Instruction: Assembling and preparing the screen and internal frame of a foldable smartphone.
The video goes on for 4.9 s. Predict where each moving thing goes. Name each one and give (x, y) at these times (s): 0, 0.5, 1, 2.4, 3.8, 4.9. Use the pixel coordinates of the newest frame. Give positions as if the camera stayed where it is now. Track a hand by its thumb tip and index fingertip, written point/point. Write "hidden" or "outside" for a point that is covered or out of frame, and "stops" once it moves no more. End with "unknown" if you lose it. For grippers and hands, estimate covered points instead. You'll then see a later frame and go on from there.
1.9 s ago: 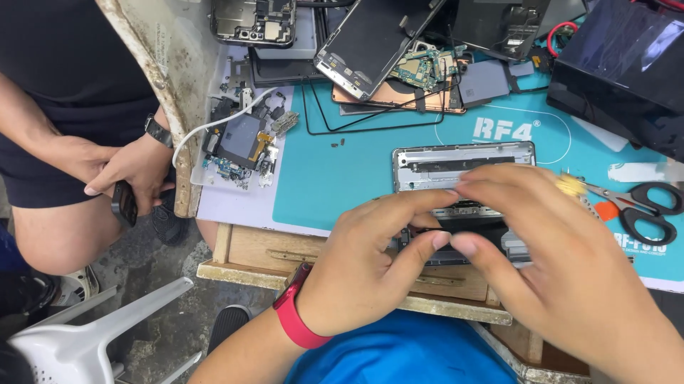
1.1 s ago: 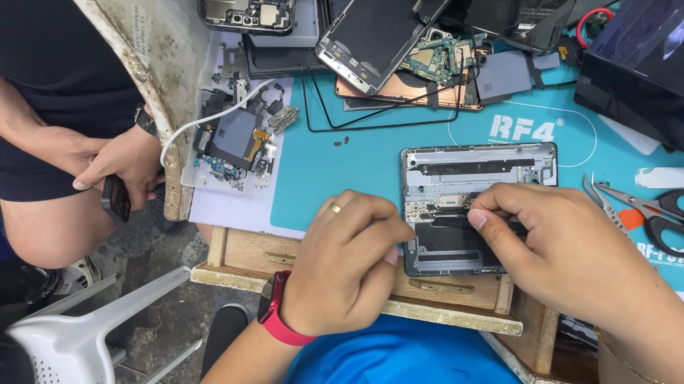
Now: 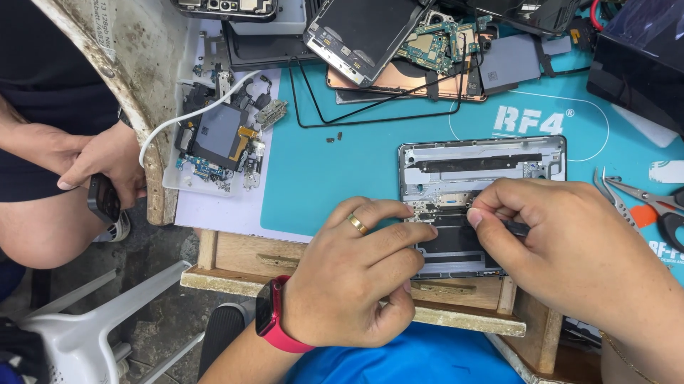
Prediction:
left hand: (396, 279)/(408, 270) (401, 282)/(411, 270) (400, 279)/(409, 270) (409, 275)/(412, 266) (409, 273)/(414, 268) (414, 271)/(417, 263)
right hand: (479, 215)/(481, 229) (479, 217)/(479, 230) (479, 217)/(480, 230) (480, 222)/(483, 225) (504, 298)/(509, 253) (476, 285)/(494, 224)

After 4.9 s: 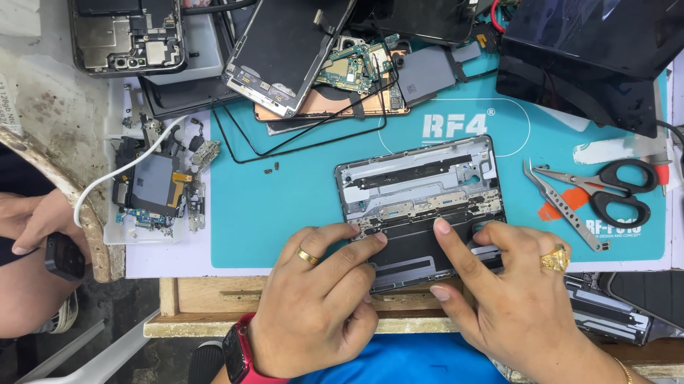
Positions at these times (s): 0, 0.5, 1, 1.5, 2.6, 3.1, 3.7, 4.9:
left hand: (363, 288)/(366, 279) (364, 286)/(366, 279) (362, 287)/(367, 281) (359, 288)/(365, 281) (363, 286)/(368, 284) (367, 290)/(370, 282) (410, 296)/(401, 226) (405, 298)/(365, 230)
right hand: (437, 287)/(442, 227) (438, 286)/(459, 218) (455, 281)/(487, 215) (445, 282)/(443, 228) (474, 275)/(481, 221) (467, 271)/(479, 208) (494, 168)/(485, 160) (483, 153)/(487, 157)

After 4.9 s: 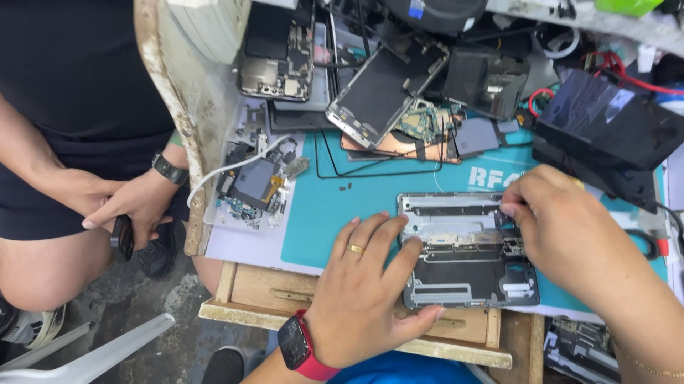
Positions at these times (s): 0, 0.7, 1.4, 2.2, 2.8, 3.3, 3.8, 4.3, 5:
thin black hinge strip: (458, 210) (458, 210) (458, 210) (461, 213) (461, 217) (492, 230) (534, 295) (481, 259) (468, 242)
left hand: (444, 311)/(416, 247) (443, 309)/(417, 244) (441, 309)/(424, 241) (441, 309)/(423, 243) (439, 312)/(424, 244) (448, 322)/(424, 248) (467, 266)/(474, 240) (452, 261)/(459, 221) (381, 232)/(388, 204)
right hand: (511, 206)/(514, 210) (518, 209)/(515, 209) (521, 212)/(522, 216) (510, 214)/(504, 198) (495, 217)/(486, 205) (563, 230)/(555, 214) (624, 298)/(608, 267) (478, 261)/(476, 262) (469, 234)/(467, 246)

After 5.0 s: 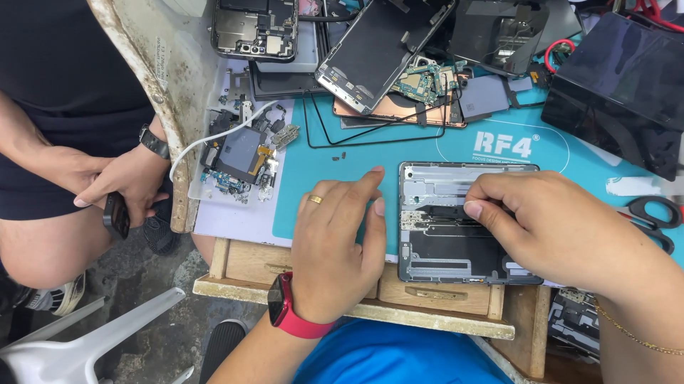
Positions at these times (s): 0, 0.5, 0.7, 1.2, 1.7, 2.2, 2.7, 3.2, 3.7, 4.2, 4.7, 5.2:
left hand: (375, 204)/(382, 173) (377, 205)/(382, 174) (376, 204)/(383, 174) (384, 217)/(402, 191) (394, 227)/(417, 202) (404, 234)/(427, 216) stops
right hand: (472, 205)/(470, 217) (473, 206)/(476, 223) (472, 206)/(477, 225) (474, 205)/(480, 221) (471, 205)/(484, 223) (470, 207)/(480, 224) (467, 206)/(479, 226) (462, 208)/(488, 230) (461, 210)/(492, 229) (461, 209)/(489, 229) (464, 210)/(501, 214) (600, 220)/(596, 210)

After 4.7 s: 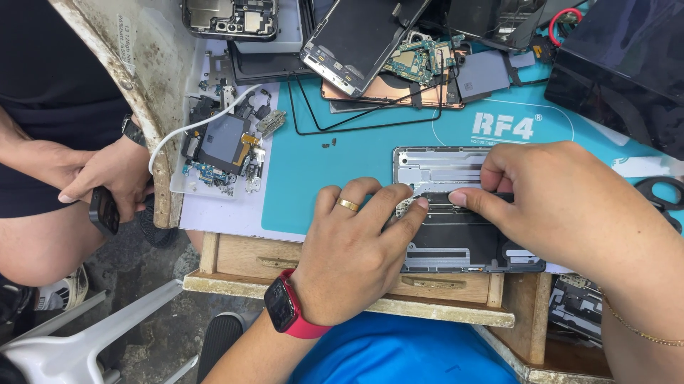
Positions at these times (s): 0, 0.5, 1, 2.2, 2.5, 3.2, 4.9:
curved metal tweezers: hidden (601, 200) (601, 200) (601, 200) (604, 211) (644, 231) (603, 240)
white toothbrush: hidden hidden hidden hidden outside outside (678, 247)
left hand: (400, 222)/(421, 205) (401, 221)/(420, 204) (403, 224)/(424, 201) (490, 324)/(491, 264) (512, 277)/(488, 182) (570, 325)/(569, 270) (460, 294)/(480, 179)
right hand: (461, 197)/(500, 199) (606, 205)/(601, 194) (487, 265)/(508, 196) (606, 232)/(619, 205) (601, 227)/(604, 202) (640, 258)/(644, 230) (671, 292)/(659, 253)

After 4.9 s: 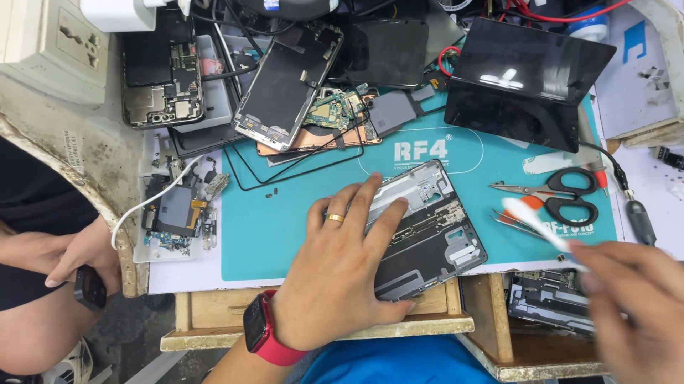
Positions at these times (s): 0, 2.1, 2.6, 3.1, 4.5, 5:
foldable phone internal frame: (415, 231) (412, 241) (420, 247) (410, 253) (374, 252) (374, 252)
curved metal tweezers: (526, 229) (526, 229) (526, 229) (526, 229) hidden (561, 232)
black-handled scissors: (549, 193) (549, 193) (549, 193) (549, 193) (556, 221) hidden
white toothbrush: (556, 239) (674, 198) stops
left hand: (412, 310)/(401, 204) (418, 258)/(392, 177) (399, 211)/(381, 229) (355, 288)/(349, 269) (466, 279)/(459, 248) (485, 252)/(499, 235)

